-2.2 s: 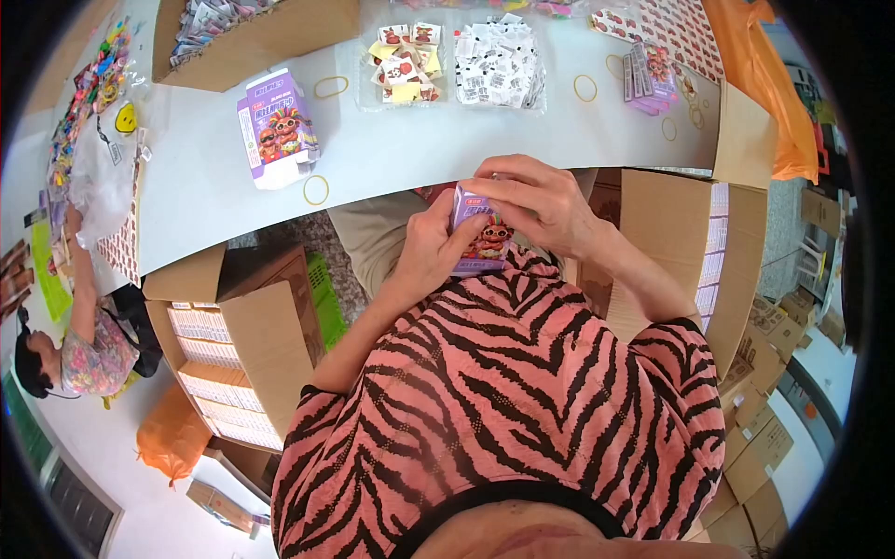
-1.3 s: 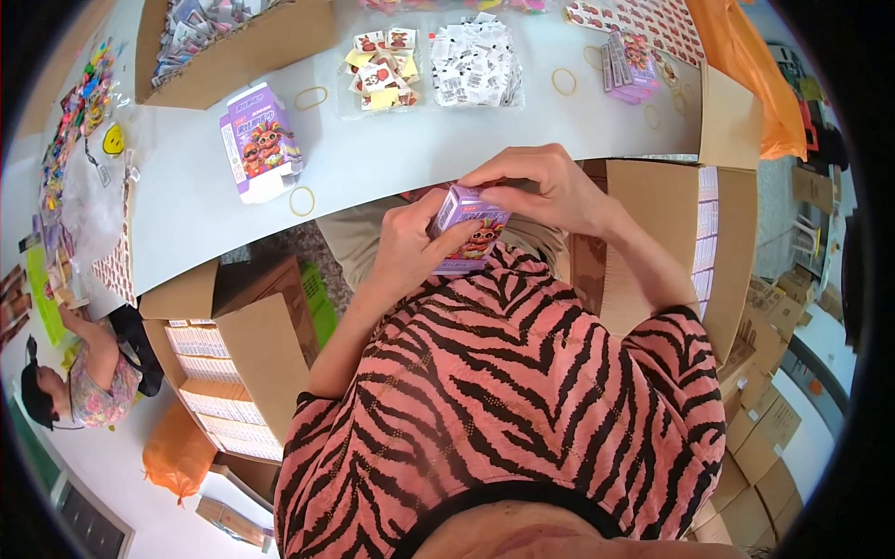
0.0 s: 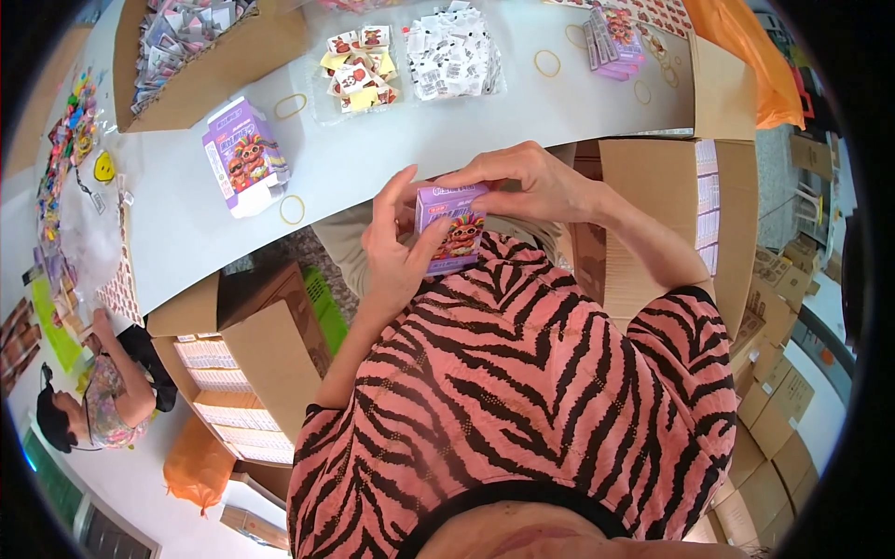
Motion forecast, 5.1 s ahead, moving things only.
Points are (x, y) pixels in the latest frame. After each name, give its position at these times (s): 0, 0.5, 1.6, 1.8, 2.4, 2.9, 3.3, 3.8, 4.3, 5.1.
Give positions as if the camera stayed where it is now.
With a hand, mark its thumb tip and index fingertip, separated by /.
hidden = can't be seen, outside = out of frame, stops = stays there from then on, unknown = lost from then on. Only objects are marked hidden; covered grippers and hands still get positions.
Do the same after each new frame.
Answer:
purple cartoon box: (450, 228) (446, 242) (427, 206) (403, 177) (394, 170) (332, 155) (317, 168) (318, 165) (361, 191) (346, 213)
silver and pink card packet: hidden hidden hidden hidden hidden hidden outside (177, 44) (321, 203) (317, 235)
left hand: (439, 215)/(422, 186) (441, 233)/(425, 202) (432, 213)/(426, 172) (420, 195)/(412, 170) (422, 189)/(416, 162) (360, 162)/(351, 145) (338, 171)/(330, 153) (343, 176)/(326, 153) (392, 197)/(369, 163) (389, 214)/(360, 179)
right hand: (477, 207)/(441, 182) (468, 214)/(441, 201) (443, 184)/(426, 160) (428, 187)/(407, 141) (411, 171)/(400, 145) outside outside (185, 1)/outside (398, 180)/(354, 172) (387, 229)/(336, 218)

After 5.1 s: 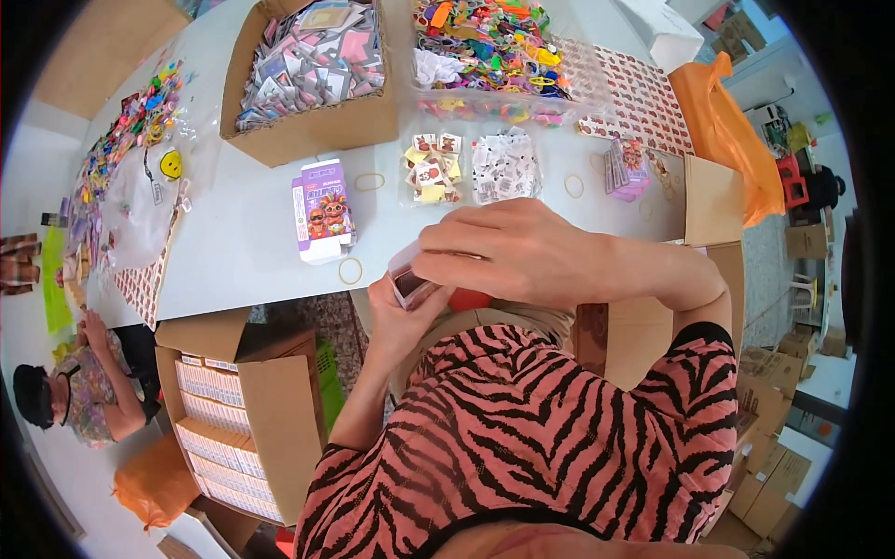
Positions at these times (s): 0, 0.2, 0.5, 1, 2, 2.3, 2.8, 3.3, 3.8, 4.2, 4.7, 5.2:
purple cartoon box: (414, 278) (432, 280) (431, 268) (423, 271) (432, 245) (444, 253) (436, 272) (439, 256) (436, 255) (443, 255) (456, 236) (458, 241)
silver and pink card packet: (417, 277) (430, 277) (430, 262) (421, 263) (431, 237) hidden hidden hidden hidden hidden hidden hidden
small yellow-backed sticker: hidden hidden hidden (448, 142) (468, 137) (450, 228) hidden hidden hidden hidden hidden hidden
small white printed packet: hidden hidden hidden hidden hidden hidden hidden hidden (481, 153) (489, 146) (479, 189) hidden
left hand: (449, 286)/(430, 254) (461, 291)/(445, 257) (458, 289)/(447, 259) (445, 289)/(434, 263) (450, 265)/(440, 237) (462, 264)/(453, 241) (458, 276)/(450, 257) (456, 277)/(445, 252) (452, 274)/(443, 251) (461, 276)/(450, 250) (470, 256)/(463, 235) (477, 258)/(469, 237)
right hand: (468, 284)/(438, 266) (487, 279)/(457, 265) (463, 156)/(452, 149) (454, 148)/(459, 145) (478, 129)/(475, 134) (471, 227)/(462, 223) (460, 275)/(452, 265) (495, 165)/(488, 151) (492, 157)/(490, 154) (495, 150)/(494, 148) (491, 196)/(489, 190) (471, 218)/(477, 208)

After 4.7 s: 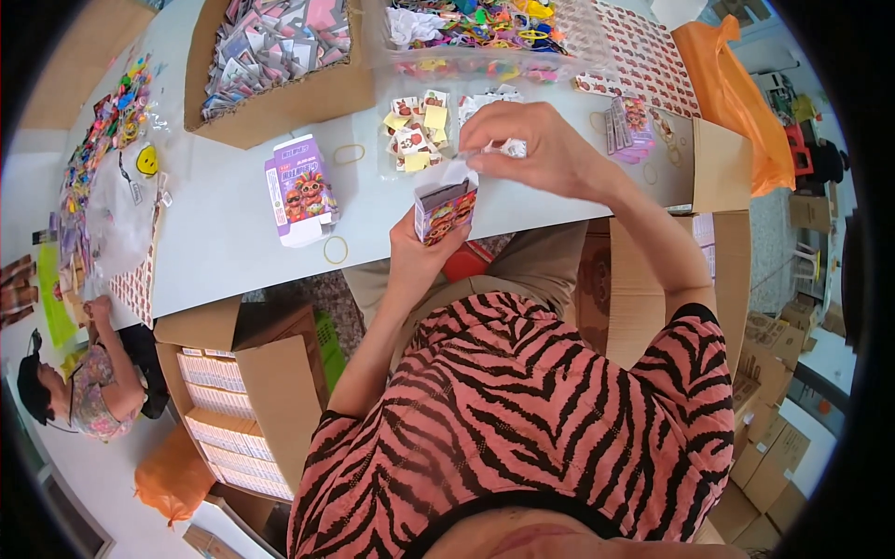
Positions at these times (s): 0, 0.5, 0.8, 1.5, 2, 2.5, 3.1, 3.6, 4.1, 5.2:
purple cartoon box: (445, 207) (448, 212) (441, 204) (423, 199) (433, 193) (451, 166) (446, 167) (446, 176) (459, 219) (465, 233)
purple plastic trinket: hidden hidden hidden (498, 25) outside (453, 90) (432, 131) hidden hidden hidden
left hand: (462, 228)/(453, 205) (469, 229)/(460, 207) (461, 224)/(457, 203) (446, 216)/(439, 197) (453, 211)/(446, 190) (473, 188)/(466, 162) (472, 187)/(462, 164) (470, 195)/(460, 169) (471, 218)/(453, 181) (458, 262)/(415, 205)
right hand: (479, 165)/(477, 159) (457, 192)/(464, 180) (482, 45)/(470, 34) (500, 42)/(499, 34) (503, 14)/(490, 6) (465, 111)/(454, 100) (467, 146)/(449, 126) (481, 156)/(450, 145) (478, 222)/(459, 178) (487, 225)/(478, 190)

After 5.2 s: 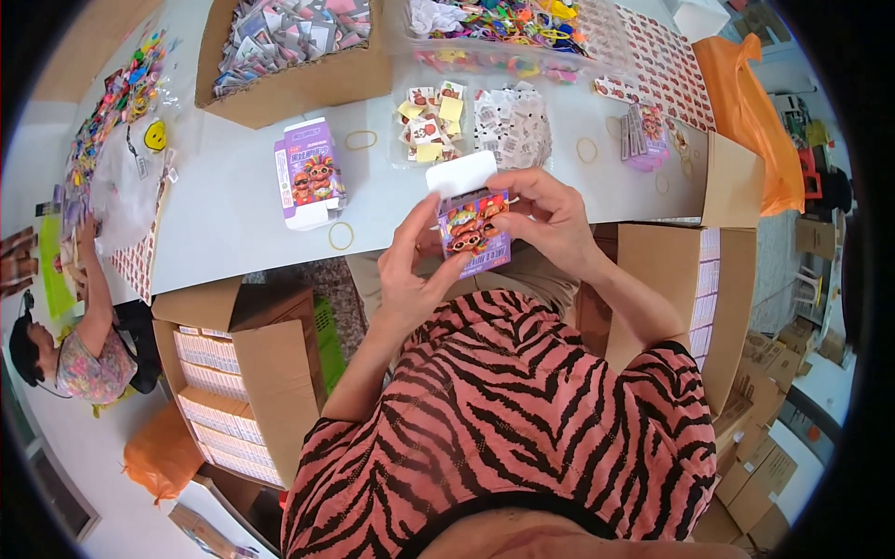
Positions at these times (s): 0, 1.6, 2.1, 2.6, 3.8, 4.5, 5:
purple cartoon box: (473, 228) (492, 296) (494, 300) (490, 304) (507, 267) (535, 256) (646, 125)
left hand: (463, 257)/(424, 196) (463, 282)/(463, 268) (465, 276)/(464, 270) (462, 288)/(465, 280) (472, 271)/(471, 246) (491, 278)/(497, 242) (372, 223)/(353, 188)
right hand: (496, 221)/(489, 186) (496, 277)/(487, 268) (497, 280)/(491, 275) (502, 288)/(491, 280) (505, 298)/(514, 226) (524, 274)/(522, 228) (662, 127)/(668, 116)

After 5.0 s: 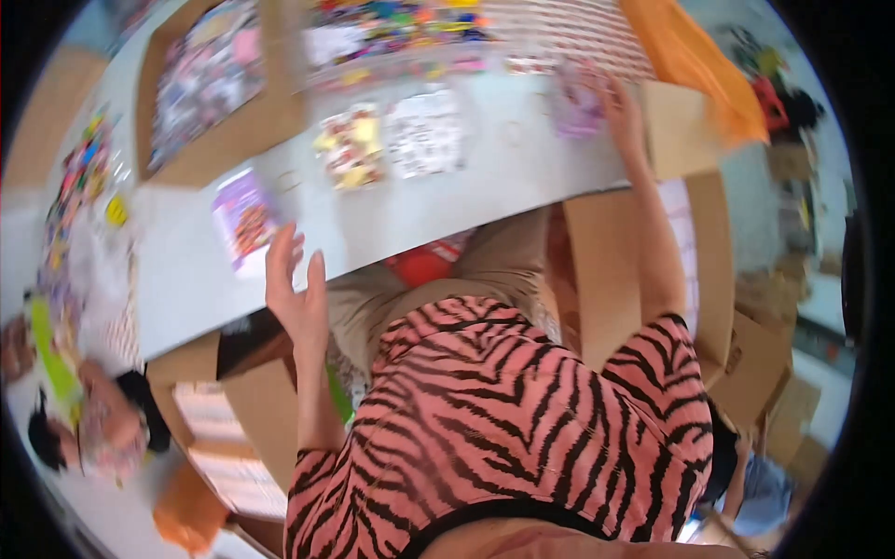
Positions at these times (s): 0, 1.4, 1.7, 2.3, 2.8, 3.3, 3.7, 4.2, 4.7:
purple cartoon box: (246, 221) (377, 256) (399, 202) (368, 206) (373, 219) (367, 226) (395, 243) (402, 252) (406, 258)
left hand: (315, 257)/(290, 227) (318, 265)/(400, 193) (409, 244)/(347, 184) (408, 219)/(342, 192) (402, 221)/(318, 191) (398, 228)/(335, 215) (404, 241)/(364, 226) (392, 259)/(340, 222) (431, 276)/(429, 245)
right hand: (600, 90)/(605, 77) (373, 182)/(344, 175) (390, 176)/(388, 166) (410, 217)/(398, 177) (395, 226)/(392, 202) (386, 236)/(388, 214) (409, 225)/(416, 211) (418, 242)/(416, 220) (422, 251)/(410, 199)

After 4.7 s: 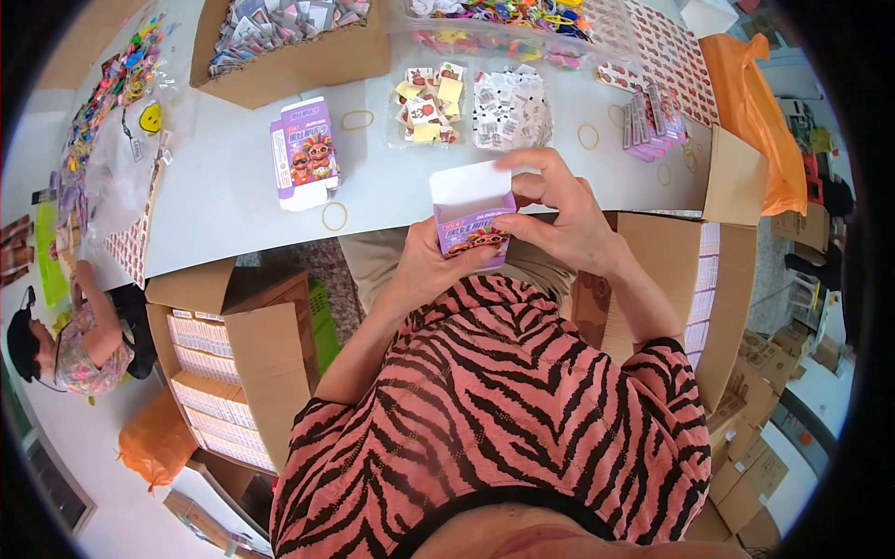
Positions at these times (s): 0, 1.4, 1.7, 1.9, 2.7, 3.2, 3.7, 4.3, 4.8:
purple cartoon box: (473, 226) (484, 251) (476, 247) (477, 245) (482, 255) (484, 263) (493, 251) (468, 210) (438, 198)
left hand: (489, 250)/(492, 220) (488, 258)/(493, 237) (482, 248)/(488, 229) (483, 246)/(491, 228) (486, 248)/(490, 235) (484, 250)/(489, 244) (458, 228)/(458, 196) (464, 235)/(461, 213) (449, 214)/(446, 189)
right hand: (496, 223)/(497, 168) (501, 214)/(485, 205) (504, 215)/(481, 200) (499, 217)/(474, 200) (497, 223)/(474, 206) (496, 235)/(472, 223) (506, 211)/(490, 185) (506, 214)/(492, 188) (460, 205)/(455, 182)

